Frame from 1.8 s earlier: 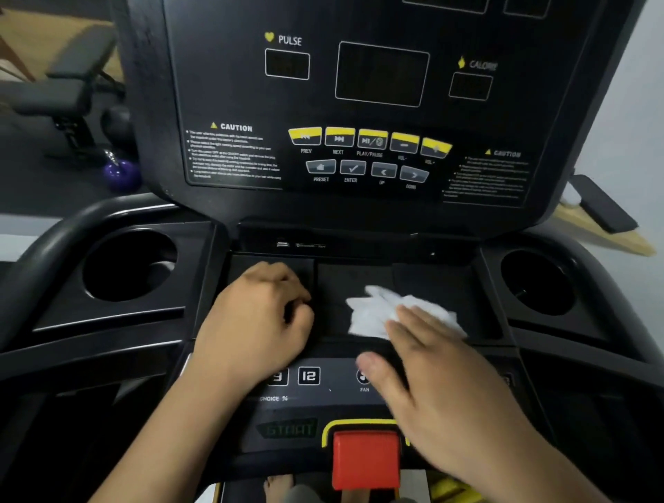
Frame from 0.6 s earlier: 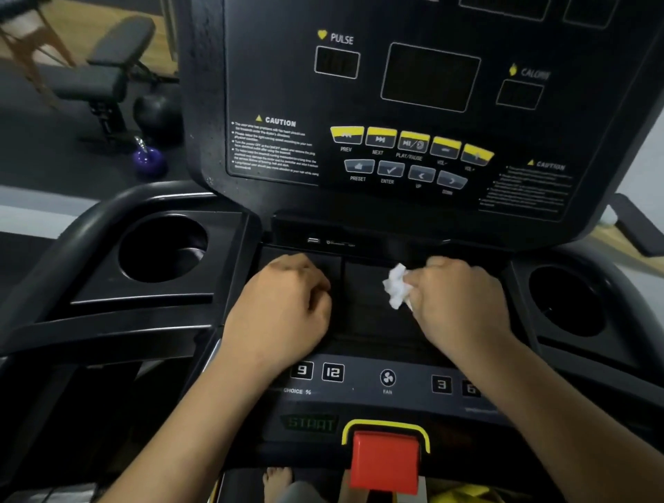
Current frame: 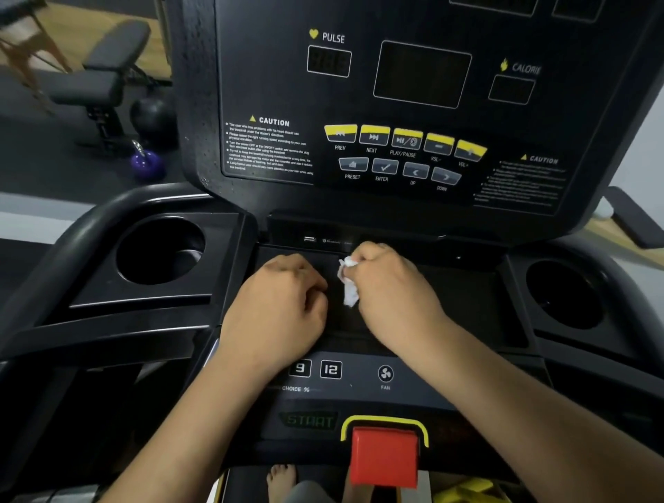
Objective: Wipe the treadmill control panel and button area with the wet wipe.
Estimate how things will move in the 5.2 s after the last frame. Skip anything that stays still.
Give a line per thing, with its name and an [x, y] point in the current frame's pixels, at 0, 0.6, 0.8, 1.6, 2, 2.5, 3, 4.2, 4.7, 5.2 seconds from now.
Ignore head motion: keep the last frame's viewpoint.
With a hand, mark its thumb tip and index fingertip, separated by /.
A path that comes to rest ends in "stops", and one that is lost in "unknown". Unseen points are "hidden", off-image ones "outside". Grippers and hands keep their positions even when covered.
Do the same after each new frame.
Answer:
white wet wipe: [349, 282] [347, 289] [342, 284] [343, 276] [346, 270] [351, 270] [341, 272] [397, 279] [360, 268] [342, 293]
right hand: [347, 274]/[342, 267] [355, 279]/[343, 282] [356, 272]/[350, 264] [357, 265]/[342, 273] [370, 263]/[350, 269] [353, 272]/[352, 275] [349, 275]/[340, 277] [411, 273]/[406, 271] [377, 275]/[381, 259] [357, 284]/[329, 288]

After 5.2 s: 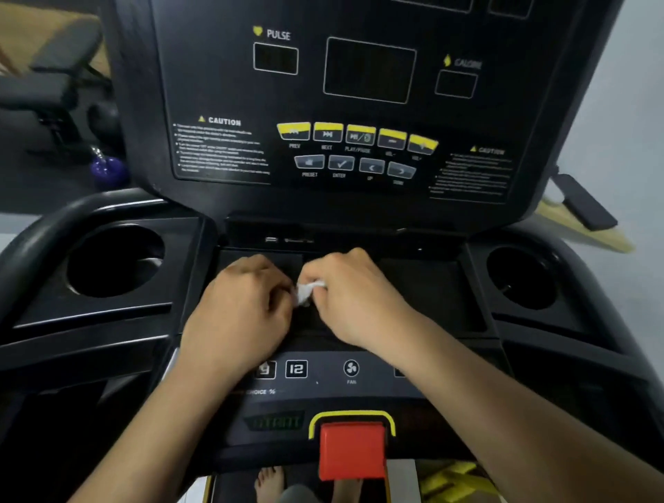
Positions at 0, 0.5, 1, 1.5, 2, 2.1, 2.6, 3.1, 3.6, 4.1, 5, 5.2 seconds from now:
white wet wipe: [307, 291] [298, 267] [364, 288] [328, 282] [394, 274] [404, 270] [384, 269] [367, 282] [393, 249] [424, 272] [472, 267] [478, 278]
left hand: [283, 286]/[292, 292] [277, 292]/[288, 289] [277, 293]/[288, 290] [278, 291]/[289, 289] [280, 291]/[291, 289] [286, 280]/[300, 279] [355, 271]/[355, 274] [350, 253]/[337, 250] [345, 263]/[345, 248] [387, 257]/[380, 246] [467, 292]/[468, 272] [483, 311]/[459, 311]
right hand: [321, 282]/[294, 288] [304, 267]/[300, 261] [370, 276]/[370, 280] [339, 273]/[331, 265] [397, 270]/[383, 280] [411, 260]/[382, 262] [410, 263]/[381, 255] [395, 263]/[378, 256] [446, 240]/[433, 230] [497, 233]/[448, 239] [471, 267]/[470, 281] [469, 280]/[484, 282]

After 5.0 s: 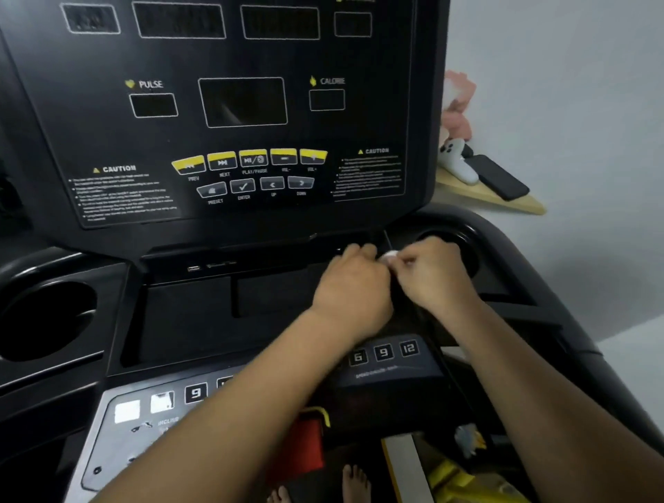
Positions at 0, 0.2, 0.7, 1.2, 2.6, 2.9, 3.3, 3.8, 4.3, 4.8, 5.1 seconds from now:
white wet wipe: [388, 256] [393, 265] [396, 291] [393, 309] [458, 419] [407, 349] [404, 343] [423, 344] [428, 372] [423, 342] [414, 401]
left hand: [383, 280]/[387, 261] [396, 293]/[383, 298] [391, 293]/[371, 296] [369, 303]/[373, 302] [423, 433]/[438, 410] [397, 367]/[403, 350] [377, 356]/[391, 342] [413, 375]/[413, 376] [416, 410]/[429, 398] [379, 458]/[390, 415] [376, 466]/[393, 416]
right hand: [387, 256]/[392, 269] [387, 268]/[401, 268] [399, 292]/[403, 292] [406, 309]/[404, 305] [466, 414]/[463, 414] [419, 346]/[412, 343] [417, 337]/[411, 329] [423, 338]/[427, 340] [433, 373]/[434, 374] [432, 352]/[430, 350] [442, 441]/[418, 415]

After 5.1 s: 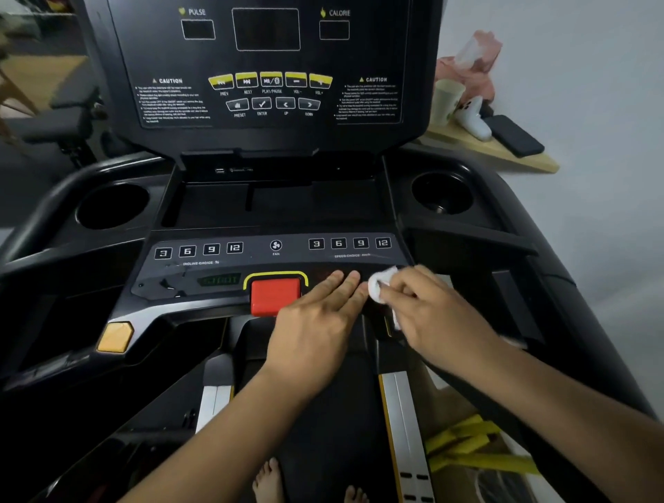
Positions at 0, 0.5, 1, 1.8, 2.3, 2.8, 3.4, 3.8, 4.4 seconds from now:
white wet wipe: [382, 285] [396, 229] [372, 268] [334, 290] [356, 258] [342, 284] [381, 255] [354, 269] [290, 280]
left hand: [339, 316]/[362, 293] [339, 320]/[360, 293] [338, 323]/[355, 288] [310, 293]/[289, 246] [317, 296]/[286, 249] [319, 293]/[285, 249] [320, 293]/[286, 239] [267, 302]/[238, 260] [247, 290]/[223, 245]
right hand: [401, 318]/[384, 295] [417, 252]/[398, 229] [378, 305]/[374, 275] [338, 288]/[345, 275] [360, 256]/[357, 243] [355, 294]/[343, 264] [393, 269]/[383, 234] [366, 276]/[353, 250] [306, 291]/[284, 262]

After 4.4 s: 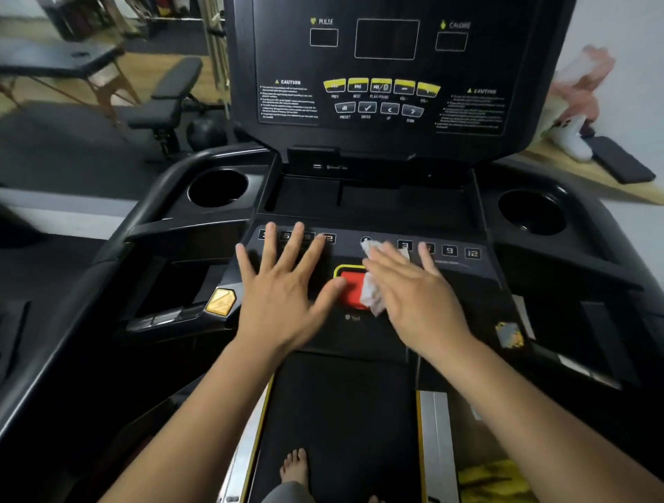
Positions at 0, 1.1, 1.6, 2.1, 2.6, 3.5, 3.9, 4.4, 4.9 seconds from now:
white wet wipe: [376, 275] [296, 264] [305, 255] [265, 245] [243, 278] [260, 271] [252, 263] [266, 234] [261, 243]
left hand: [343, 277]/[320, 234] [259, 260]/[267, 223] [246, 267]/[251, 215] [236, 254]/[236, 209] [213, 242]/[222, 208] stops
right hand: [390, 288]/[372, 257] [283, 307]/[273, 259] [316, 258]/[300, 230] [256, 267]/[250, 231] [238, 289]/[234, 253] [236, 289]/[255, 252] [226, 289]/[247, 243] [245, 255]/[265, 213] [246, 258]/[247, 220]

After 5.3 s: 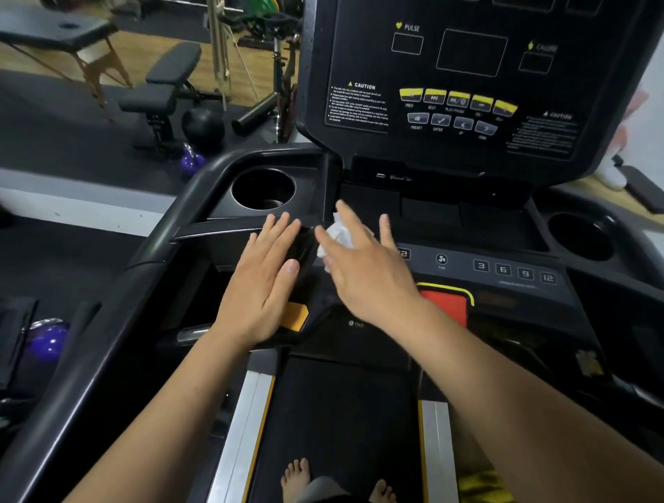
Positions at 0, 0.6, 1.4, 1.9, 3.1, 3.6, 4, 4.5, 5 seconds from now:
white wet wipe: [338, 238] [319, 276] [308, 265] [290, 325] [294, 327] [327, 291] [362, 259] [349, 291] [351, 286]
left hand: [291, 258]/[296, 221] [274, 253]/[281, 222] [272, 254]/[280, 227] [264, 251]/[273, 225] [257, 246]/[269, 226] [267, 252]/[274, 229] [275, 254]/[275, 231] [275, 254]/[276, 231] [299, 272]/[299, 254]
right hand: [328, 255]/[320, 223] [303, 279]/[301, 271] [291, 256]/[297, 264] [267, 313]/[278, 301] [290, 355]/[285, 317] [323, 292]/[329, 261] [370, 274]/[362, 245] [365, 300]/[345, 277] [367, 303]/[352, 273]

